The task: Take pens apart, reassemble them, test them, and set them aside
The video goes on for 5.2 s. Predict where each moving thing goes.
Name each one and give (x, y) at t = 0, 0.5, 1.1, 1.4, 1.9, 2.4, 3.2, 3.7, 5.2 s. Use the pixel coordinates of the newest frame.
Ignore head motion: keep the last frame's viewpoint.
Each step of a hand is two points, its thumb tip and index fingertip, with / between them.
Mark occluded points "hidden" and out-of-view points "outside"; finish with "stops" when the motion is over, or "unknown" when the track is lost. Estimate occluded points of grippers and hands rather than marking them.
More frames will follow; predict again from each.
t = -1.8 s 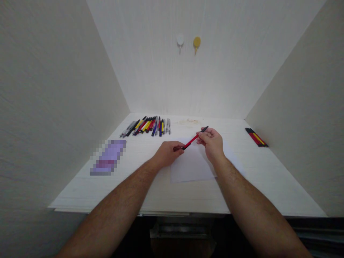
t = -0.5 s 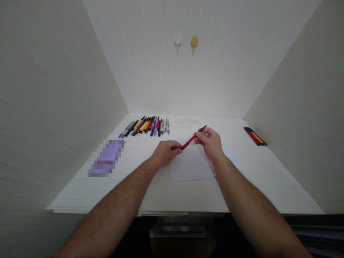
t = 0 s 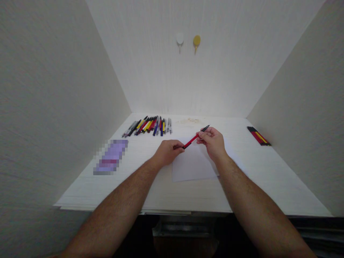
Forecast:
red pen with black grip: (195, 138) (195, 137) (195, 136) (196, 134) (195, 132) (196, 132) (228, 124) (254, 131) (254, 135)
left hand: (183, 150)/(185, 148) (183, 149)/(184, 148) (184, 149)/(185, 149) (185, 149)/(184, 149) (185, 149)/(185, 149) (185, 149)/(186, 149) (176, 145)/(176, 143) stops
right hand: (198, 133)/(202, 132) (200, 132)/(204, 131) (196, 134)/(198, 133) (190, 140)/(192, 139) (188, 142)/(191, 142) (189, 142)/(191, 142) (222, 132)/(222, 133) (256, 140)/(257, 142) (262, 141)/(260, 140)

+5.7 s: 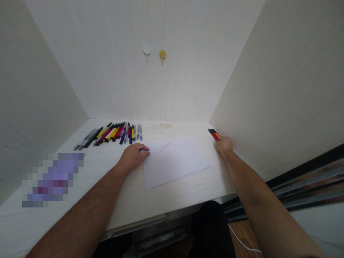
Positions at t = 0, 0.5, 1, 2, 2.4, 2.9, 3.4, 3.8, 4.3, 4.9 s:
blue pen with black grip: (123, 134) (123, 134) (123, 134) (123, 134) (123, 134) (123, 134) (123, 134) (124, 134) (133, 128) (162, 141)
left hand: (149, 152)/(148, 151) (149, 152)/(148, 151) (148, 153)/(148, 151) (143, 154)/(145, 151) (138, 148)/(138, 149) (118, 140)/(116, 141) unknown
right hand: (218, 141)/(219, 140) (218, 141)/(219, 141) (218, 139)/(218, 140) (186, 133)/(186, 136) (183, 138)/(183, 139) (181, 138)/(180, 140) (180, 139)/(180, 141) (179, 139)/(179, 141) (179, 139)/(178, 141) (178, 134)/(177, 136)

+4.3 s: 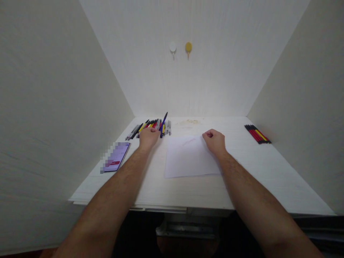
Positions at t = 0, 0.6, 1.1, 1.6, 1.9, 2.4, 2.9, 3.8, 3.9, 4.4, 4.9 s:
blue pen with black grip: (163, 123) (187, 136) (188, 140) (188, 142) stops
left hand: (159, 133)/(158, 134) (178, 146)/(176, 146) (177, 149)/(176, 148) (179, 151)/(177, 149) (179, 151)/(177, 149) (180, 152)/(177, 151) (180, 152)/(178, 153) (180, 150)/(179, 148) (180, 150)/(179, 147) (180, 150)/(179, 149) (182, 154)/(180, 154)
right hand: (205, 135)/(204, 136) (203, 129)/(202, 131) (198, 132)/(201, 136) (197, 132)/(201, 138) (197, 132)/(202, 138) (197, 132)/(203, 138) (197, 132)/(202, 138) (196, 133)/(201, 137) (196, 133)/(201, 138) (197, 135)/(200, 136) (196, 137)/(196, 133)

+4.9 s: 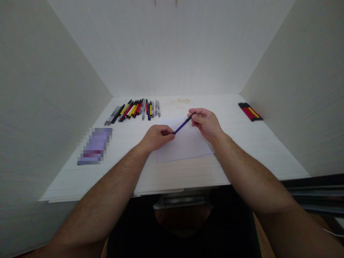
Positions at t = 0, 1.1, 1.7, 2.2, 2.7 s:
right hand: (191, 117)/(191, 112) (191, 114)/(193, 114) (191, 114)/(193, 112) (190, 114)/(195, 118) (191, 116)/(192, 114)

